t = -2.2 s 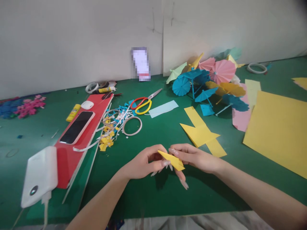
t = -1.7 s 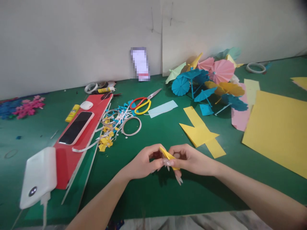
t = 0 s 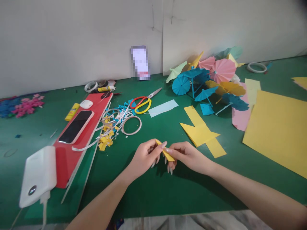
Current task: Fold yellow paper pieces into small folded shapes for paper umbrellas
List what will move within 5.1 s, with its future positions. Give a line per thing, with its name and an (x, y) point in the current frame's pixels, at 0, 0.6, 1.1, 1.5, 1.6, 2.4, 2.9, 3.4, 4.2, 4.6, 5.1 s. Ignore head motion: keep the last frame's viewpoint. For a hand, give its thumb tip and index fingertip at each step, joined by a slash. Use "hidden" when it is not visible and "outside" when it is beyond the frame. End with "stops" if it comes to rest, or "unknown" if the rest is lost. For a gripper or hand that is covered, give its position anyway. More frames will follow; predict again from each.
right hand: (165, 149)/(170, 162) (168, 151)/(167, 143) (168, 157)/(166, 155) (171, 156)/(167, 151) (172, 150)/(169, 149) (172, 148)/(162, 141) (174, 153)/(162, 144) (172, 154)/(160, 142) (172, 158)/(160, 144) (173, 153)/(163, 143) (173, 151)/(162, 143)

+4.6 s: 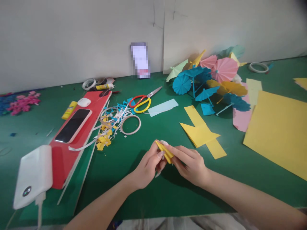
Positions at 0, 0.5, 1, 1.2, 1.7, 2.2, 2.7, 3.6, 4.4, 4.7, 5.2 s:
narrow pleated yellow paper: (166, 153) (165, 152) (166, 152) (165, 151) (165, 152) (162, 150) (161, 151) (166, 155) (165, 160) (165, 161) (166, 151)
left hand: (163, 149)/(165, 156) (162, 149)/(164, 156) (164, 151)/(164, 161) (163, 150)/(166, 158) (162, 148)/(166, 159) (159, 146)/(162, 156) (159, 148)/(161, 158) (164, 159)/(165, 160) (161, 142)/(158, 156) (165, 146)/(160, 155) (160, 143)/(161, 145)
right hand: (173, 154)/(163, 144) (173, 152)/(162, 144) (173, 152)/(161, 142) (172, 153)/(161, 143) (174, 153)/(164, 149) (169, 157)/(159, 144) (170, 162)/(158, 143) (164, 155)/(158, 142) (165, 161)/(162, 140) (165, 162)/(162, 140) (166, 148)/(165, 157)

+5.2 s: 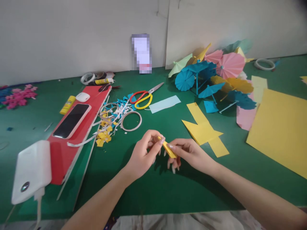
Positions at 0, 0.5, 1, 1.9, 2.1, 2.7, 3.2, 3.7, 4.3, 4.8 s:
narrow pleated yellow paper: (168, 148) (171, 149) (171, 148) (170, 151) (170, 151) (168, 151) (169, 152) (171, 161) (174, 169) (170, 166)
left hand: (162, 141)/(162, 142) (171, 148)/(165, 148) (170, 144)/(165, 146) (168, 143)/(166, 143) (169, 144)/(166, 142) (168, 144)/(166, 140) (163, 141)/(168, 133) (167, 148)/(171, 137) (171, 150)/(174, 140) (170, 148)/(172, 137)
right hand: (169, 145)/(167, 154) (172, 141)/(176, 155) (172, 140)/(177, 156) (170, 148)/(171, 157) (170, 148)/(170, 158) (165, 156)/(167, 158) (166, 151)/(172, 159) (165, 165)/(165, 166) (165, 166)/(166, 170) (164, 167)/(169, 172)

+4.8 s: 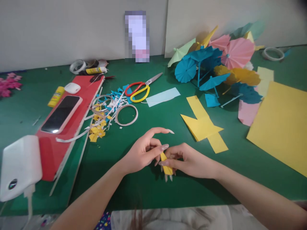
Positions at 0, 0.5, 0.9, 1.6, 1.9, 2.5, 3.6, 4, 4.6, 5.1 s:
narrow pleated yellow paper: (166, 164) (165, 155) (165, 144) (166, 147) (167, 150) (167, 152) (165, 147) (168, 144) (163, 155) (166, 159)
left hand: (167, 145)/(170, 134) (162, 140)/(165, 128) (162, 138)/(162, 138) (163, 141)/(163, 145) (166, 143)/(164, 147) (167, 144)/(165, 143) (166, 142)/(167, 139) (162, 135)/(164, 145) (163, 136)/(165, 151) (168, 139)/(167, 153)
right hand: (160, 166)/(165, 170) (159, 158)/(171, 167) (162, 148)/(165, 155) (173, 133)/(168, 161) (167, 145)/(170, 160) (166, 149)/(168, 161) (167, 142)/(171, 157) (173, 145)/(177, 157) (168, 151)/(174, 170) (162, 156)/(176, 173)

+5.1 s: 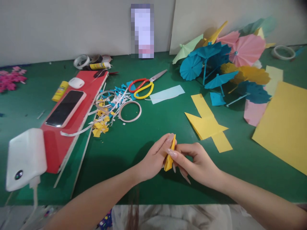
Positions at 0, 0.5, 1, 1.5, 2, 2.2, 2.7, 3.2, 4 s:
narrow pleated yellow paper: (170, 155) (170, 156) (170, 156) (178, 164) (173, 159) (171, 150) (170, 142) hidden hidden
left hand: (173, 136)/(171, 150) (174, 136)/(171, 151) (175, 138)/(169, 152) (178, 148)/(166, 159) (171, 139)/(159, 154) (168, 134)/(157, 150) (168, 138)/(164, 148) (172, 149)/(161, 157) (175, 150)/(173, 148)
right hand: (167, 152)/(180, 170) (167, 154)/(184, 170) (167, 150)/(180, 167) (167, 165)/(177, 172) (163, 163)/(179, 169) (164, 152)/(179, 165) (166, 144)/(170, 155) (169, 161)/(169, 161) (169, 167)/(176, 159)

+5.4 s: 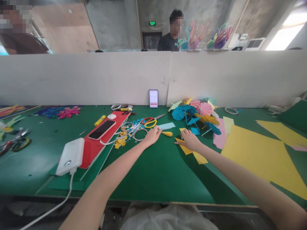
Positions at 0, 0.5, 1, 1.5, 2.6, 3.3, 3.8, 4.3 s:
triangular folded yellow paper: (184, 146) (183, 145) (166, 135) (167, 139) (167, 142) (170, 138) (170, 140) (165, 143)
left hand: (162, 133)/(161, 131) (170, 138)/(169, 138) (167, 138)/(166, 145) (164, 135)/(159, 142) (163, 141)/(164, 143) (158, 143)/(167, 137) (165, 150)/(170, 139) (166, 143)/(165, 144)
right hand: (176, 141)/(181, 139) (176, 135)/(180, 138) (169, 138)/(171, 144) (167, 152)/(168, 133) (168, 142)/(165, 144) (169, 142)/(164, 146) (169, 142)/(170, 154) (166, 146)/(169, 154)

